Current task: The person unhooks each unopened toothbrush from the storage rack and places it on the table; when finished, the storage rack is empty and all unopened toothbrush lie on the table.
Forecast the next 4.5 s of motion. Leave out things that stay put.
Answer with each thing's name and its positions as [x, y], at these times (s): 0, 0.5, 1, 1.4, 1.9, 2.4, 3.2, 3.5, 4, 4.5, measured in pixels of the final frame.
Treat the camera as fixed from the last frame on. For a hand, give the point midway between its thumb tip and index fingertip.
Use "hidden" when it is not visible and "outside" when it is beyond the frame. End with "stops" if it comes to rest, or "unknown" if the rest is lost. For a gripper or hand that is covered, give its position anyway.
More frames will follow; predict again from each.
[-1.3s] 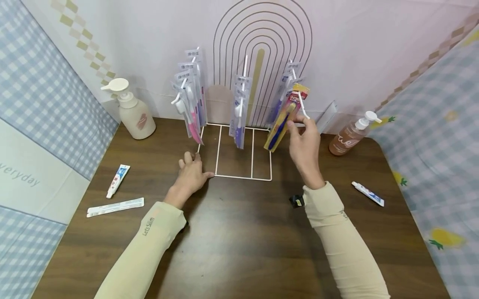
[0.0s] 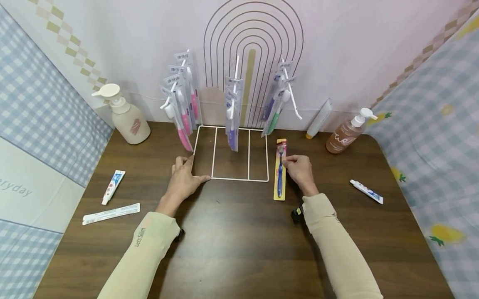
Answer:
packaged green toothbrush: [277, 108] [277, 108] [277, 108] [277, 108] [276, 108] [287, 111] [291, 164] [292, 169] stops
right hand: [284, 161] [283, 162] [285, 153] [281, 116] [280, 116] [290, 120] [294, 160] [294, 165] stops

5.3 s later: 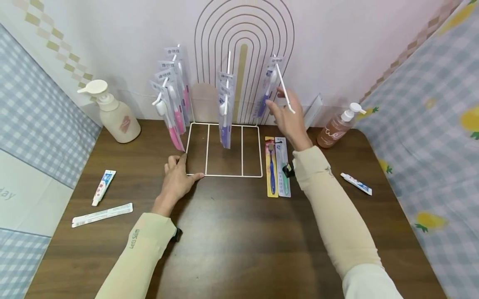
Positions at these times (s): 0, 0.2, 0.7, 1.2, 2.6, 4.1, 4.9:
packaged purple toothbrush: [269, 90] [269, 90] [271, 93] [291, 125] [296, 167] [307, 173] [307, 173]
right hand: [274, 95] [270, 88] [276, 89] [296, 115] [299, 155] [275, 134] [228, 122]

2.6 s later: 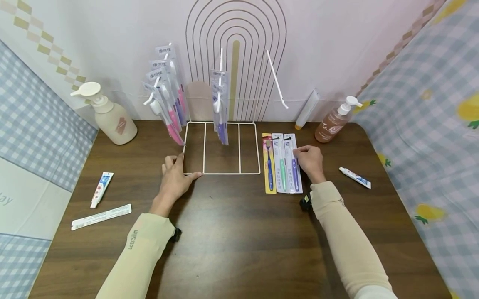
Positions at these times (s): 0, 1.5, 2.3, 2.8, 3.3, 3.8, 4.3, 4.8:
packaged purple toothbrush: [221, 116] [221, 116] [219, 119] [240, 129] [291, 156] [304, 162] stops
right hand: [297, 151] [271, 131] [223, 120] [244, 126] [293, 140] [306, 147] [305, 151] [305, 153]

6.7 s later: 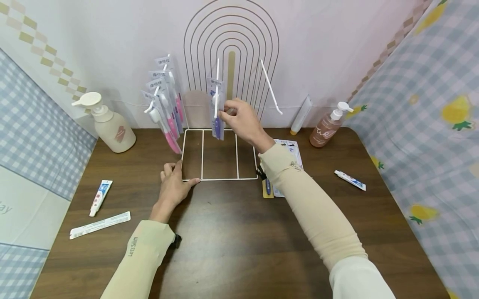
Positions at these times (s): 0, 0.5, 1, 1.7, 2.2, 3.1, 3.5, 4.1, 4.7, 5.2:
packaged purple toothbrush: [217, 110] [217, 110] [226, 111] [249, 129] [276, 146] [311, 167] [312, 169] [311, 170] [304, 172] [304, 172]
right hand: [220, 113] [220, 114] [228, 115] [253, 130] [277, 135] [311, 155] [311, 158] [311, 159] [307, 151] [254, 162]

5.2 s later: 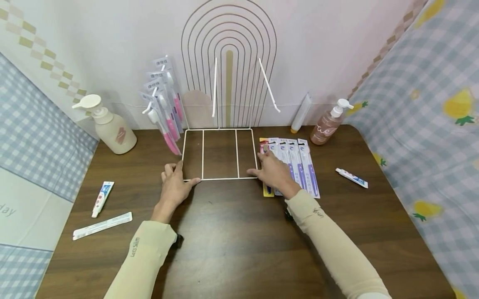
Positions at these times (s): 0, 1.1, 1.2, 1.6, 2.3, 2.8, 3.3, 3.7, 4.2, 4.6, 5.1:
packaged pink toothbrush: [162, 125] [162, 125] [162, 125] [163, 124] [175, 127] [190, 161] [183, 173] [178, 179] [175, 178] stops
left hand: [191, 169] [164, 144] [161, 135] [162, 127] [175, 132] [190, 157] [185, 167] [179, 172] [176, 172] stops

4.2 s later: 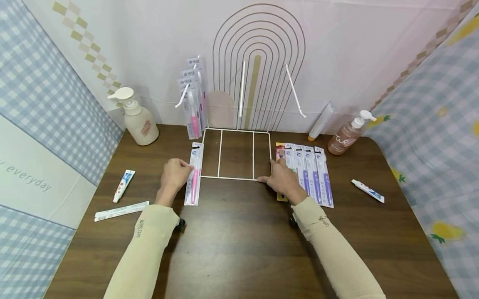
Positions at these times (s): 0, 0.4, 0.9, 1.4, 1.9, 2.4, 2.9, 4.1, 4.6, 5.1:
packaged pink toothbrush: [192, 110] [192, 110] [192, 110] [192, 110] [192, 110] [192, 110] [193, 110] [204, 124] [193, 154] [184, 168]
left hand: [193, 168] [191, 166] [191, 167] [190, 167] [189, 165] [188, 130] [190, 116] [200, 127] [190, 150] [182, 162]

